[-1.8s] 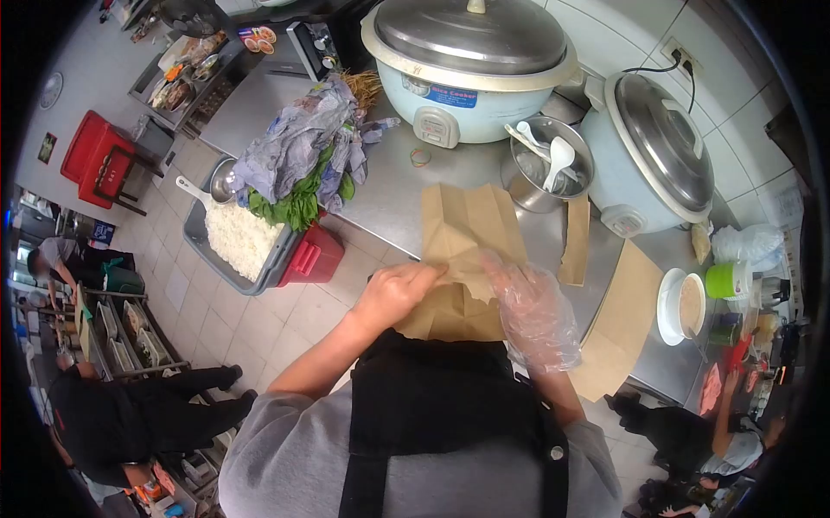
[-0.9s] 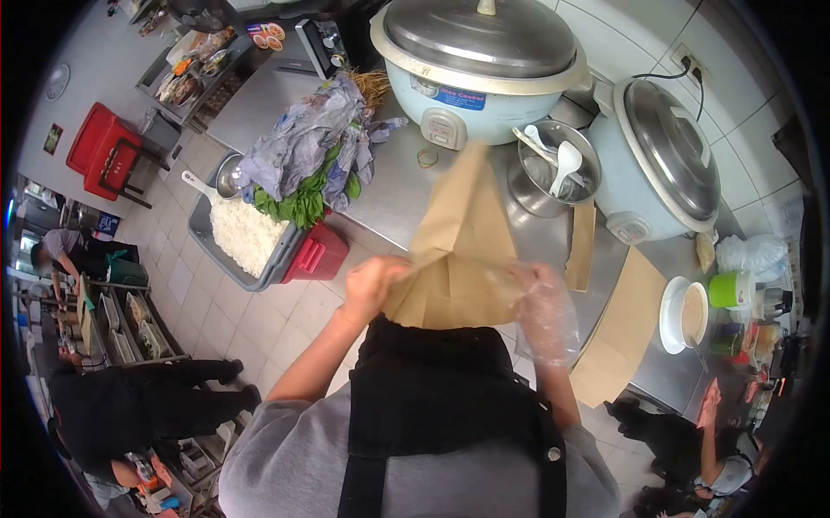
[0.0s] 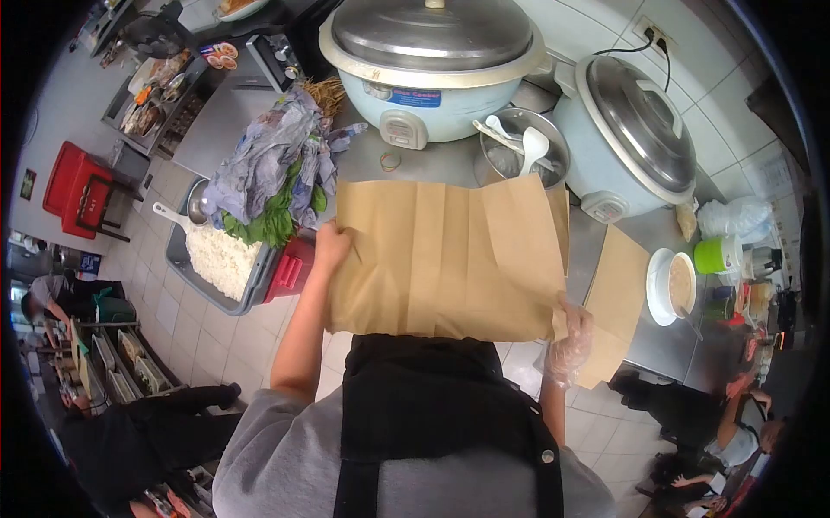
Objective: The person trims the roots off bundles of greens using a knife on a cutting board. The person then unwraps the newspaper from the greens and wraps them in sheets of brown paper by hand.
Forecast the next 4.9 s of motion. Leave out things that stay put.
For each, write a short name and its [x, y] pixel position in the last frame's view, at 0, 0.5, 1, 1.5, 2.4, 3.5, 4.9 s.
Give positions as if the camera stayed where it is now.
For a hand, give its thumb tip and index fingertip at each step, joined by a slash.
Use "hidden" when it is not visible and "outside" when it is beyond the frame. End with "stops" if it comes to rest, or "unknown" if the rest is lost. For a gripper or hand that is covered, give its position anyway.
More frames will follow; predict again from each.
large brown paper sheet: [447, 259] [418, 228] [426, 220] [422, 217] [387, 199] [387, 199] hidden
newspaper-wrapped bundle of greens: [270, 162] [270, 162] [270, 162] [279, 160] [281, 160] [196, 168] [118, 340]
left hand: [351, 228]/[354, 218] [385, 217]/[390, 199] [304, 270]/[309, 259] [226, 117]/[228, 110] [256, 124]/[266, 108] [129, 165]/[146, 144] [89, 346]/[88, 352]
right hand: [560, 316]/[563, 297] [416, 305]/[400, 261] [433, 307]/[432, 245] [439, 273]/[469, 234] [295, 140]/[319, 132] [146, 134]/[173, 109] [92, 341]/[87, 318]

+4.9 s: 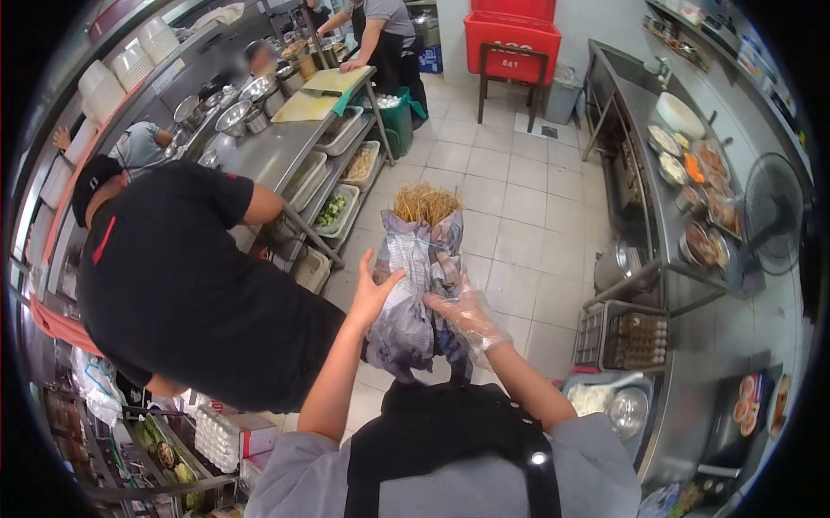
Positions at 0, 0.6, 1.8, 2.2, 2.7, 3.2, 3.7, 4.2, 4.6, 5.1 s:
newspaper-wrapped bundle of greens: [418, 282] [371, 137] [296, 93] [312, 87] [324, 89] [322, 86] [324, 87] [320, 92] [320, 96] [323, 87]
black-handled kitchen knife: [322, 92] [322, 92] [331, 72] [352, 50] [356, 40] [350, 46] [352, 46] [348, 40] [356, 47] [358, 47]
left hand: [404, 270]/[379, 245] [375, 125]/[359, 121] [301, 84]/[286, 91] [318, 77]/[300, 74] [339, 77]/[323, 68] [332, 64]/[330, 63] [319, 68]/[317, 65] [331, 68]/[326, 69] [328, 72]/[326, 73] [338, 67]/[327, 63]
right hand: [426, 300]/[460, 250] [366, 132]/[386, 103] [348, 80]/[350, 82] [372, 55]/[371, 58] [376, 51]/[371, 46] [370, 55]/[362, 50] [373, 56]/[364, 51] [370, 50]/[360, 42] [377, 58]/[366, 52] [376, 58]/[368, 52]

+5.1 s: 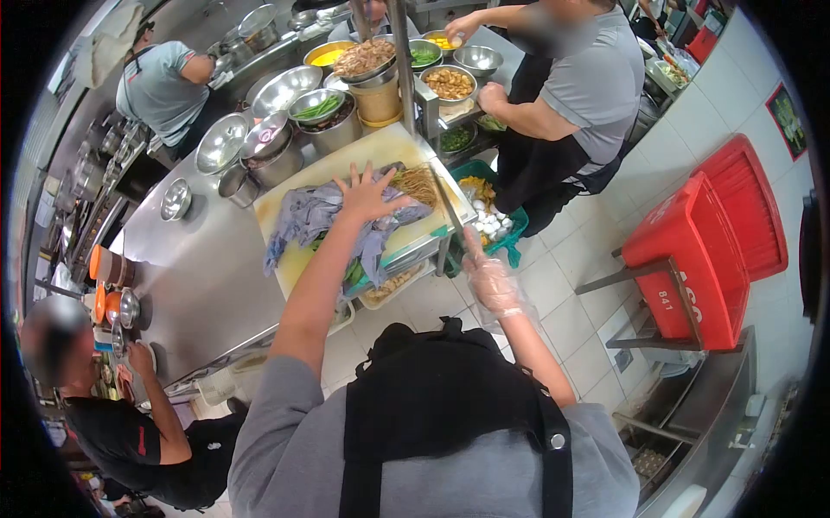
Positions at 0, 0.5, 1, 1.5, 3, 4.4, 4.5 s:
newspaper-wrapped bundle of greens: [344, 218] [340, 221] [338, 218] [337, 218] [338, 221] [361, 263] [350, 278]
black-handled kitchen knife: [447, 207] [409, 199] [411, 203] [410, 200] [463, 188] [415, 186] [415, 186]
left hand: [394, 193]/[383, 162] [393, 232]/[373, 168] [390, 227]/[373, 174] [389, 224]/[373, 180] [395, 223]/[374, 176] [334, 225]/[329, 235] [309, 252]/[315, 254]
right hand: [466, 259]/[467, 224] [444, 262]/[439, 223] [437, 255]/[433, 218] [432, 245]/[427, 209] [484, 219]/[481, 192] [367, 226]/[375, 218] [347, 246]/[352, 236]

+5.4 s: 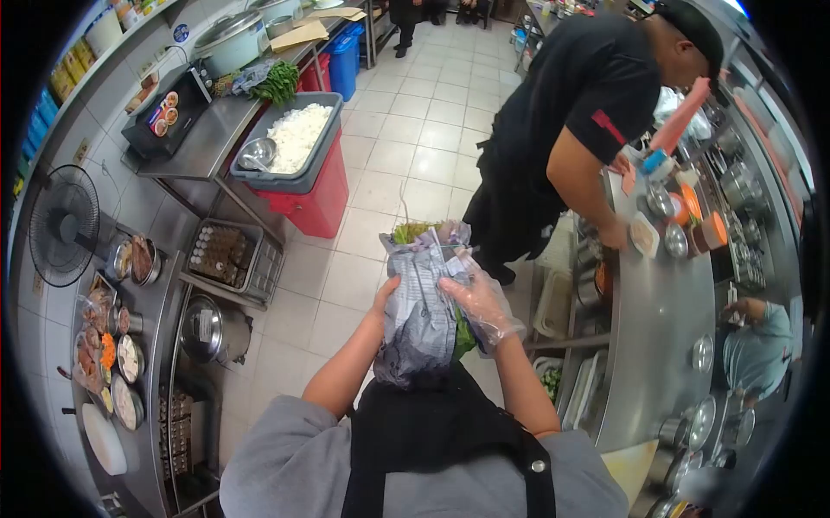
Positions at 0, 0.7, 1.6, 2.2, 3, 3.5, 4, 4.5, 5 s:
large brown paper sheet: [298, 35] [298, 35] [298, 35] [298, 35] [298, 30] [310, 9] stops
newspaper-wrapped bundle of greens: [425, 304] [330, 144] [334, 57] [283, 57] [278, 64] stops
left hand: [395, 275]/[423, 271] [299, 137]/[313, 134] [319, 53]/[324, 52] [267, 45]/[269, 54] [307, 44]/[304, 47] [308, 48]/[295, 44] [301, 48]/[291, 45] [312, 34]/[303, 33] [312, 34]/[298, 33]
right hand: [441, 280]/[456, 249] [323, 92]/[324, 87] [339, 29]/[334, 27] [283, 37]/[275, 39] [302, 36]/[301, 41] outside [332, 2]/[333, 4] [307, 29]/[300, 26] [287, 23]/[291, 15]

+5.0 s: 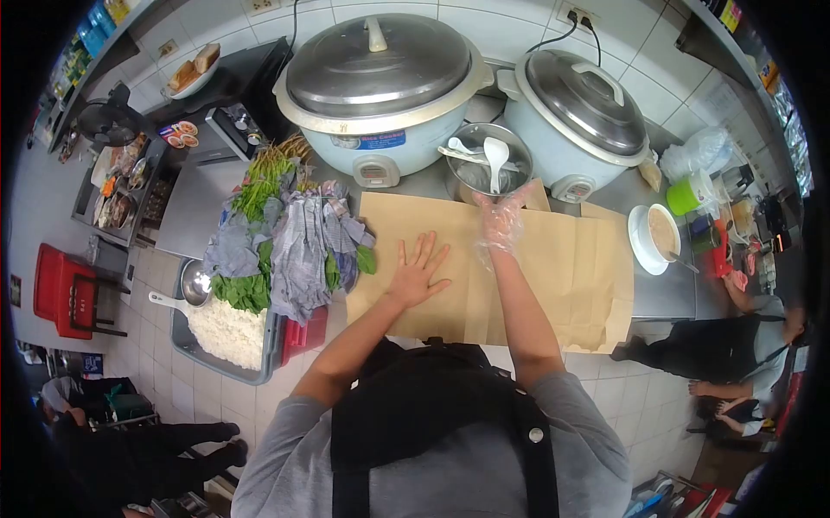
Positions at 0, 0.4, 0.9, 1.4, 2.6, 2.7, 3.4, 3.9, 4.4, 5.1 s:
newspaper-wrapped bundle of greens: [316, 251] [316, 251] [316, 251] [316, 251] [304, 248] [300, 248] [419, 276] [418, 275] [422, 273] [411, 266]
left hand: [449, 280]/[447, 241] [391, 145]/[317, 146] [393, 141]/[320, 142] [387, 154]/[321, 140] [299, 215]/[280, 213] [295, 216]/[275, 210] [425, 252]/[383, 227] [427, 249]/[397, 219] [414, 246]/[389, 220] [346, 216]/[359, 222]
right hand: [478, 191]/[532, 182] [558, 159]/[606, 174] [557, 151]/[609, 170] [513, 193]/[531, 178] [299, 224]/[326, 210] [298, 221]/[325, 214] [444, 242]/[464, 224] [430, 223]/[435, 217] [440, 196]/[441, 192] [460, 251]/[476, 229]

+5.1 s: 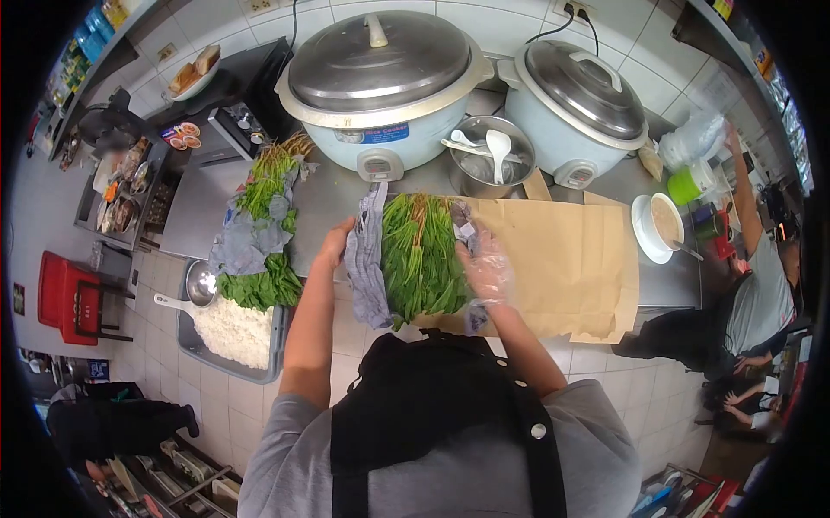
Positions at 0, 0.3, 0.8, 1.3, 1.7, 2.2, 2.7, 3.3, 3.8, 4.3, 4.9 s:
newspaper-wrapped bundle of greens: [418, 259] [421, 260] [417, 257] [419, 261] [423, 260] [433, 257] [438, 260] [428, 259] [425, 252] [419, 255] [412, 255]
left hand: [352, 211]/[365, 217] [395, 220]/[391, 216] [405, 227]/[397, 224] [400, 221]/[394, 223] [451, 223]/[448, 202] [450, 236]/[446, 207] [455, 198]/[454, 197] [441, 177]/[438, 175] [379, 216]/[369, 196] [377, 223]/[368, 208] [339, 217]/[334, 217]
right hand: [466, 242]/[481, 220] [462, 243]/[478, 219] [418, 254]/[435, 252] [418, 222]/[431, 203] [465, 233]/[474, 214] [515, 226]/[516, 221] [491, 220]/[500, 217] [435, 248]/[475, 210] [455, 243]/[483, 209] [443, 246]/[489, 220] [446, 247]/[472, 237]

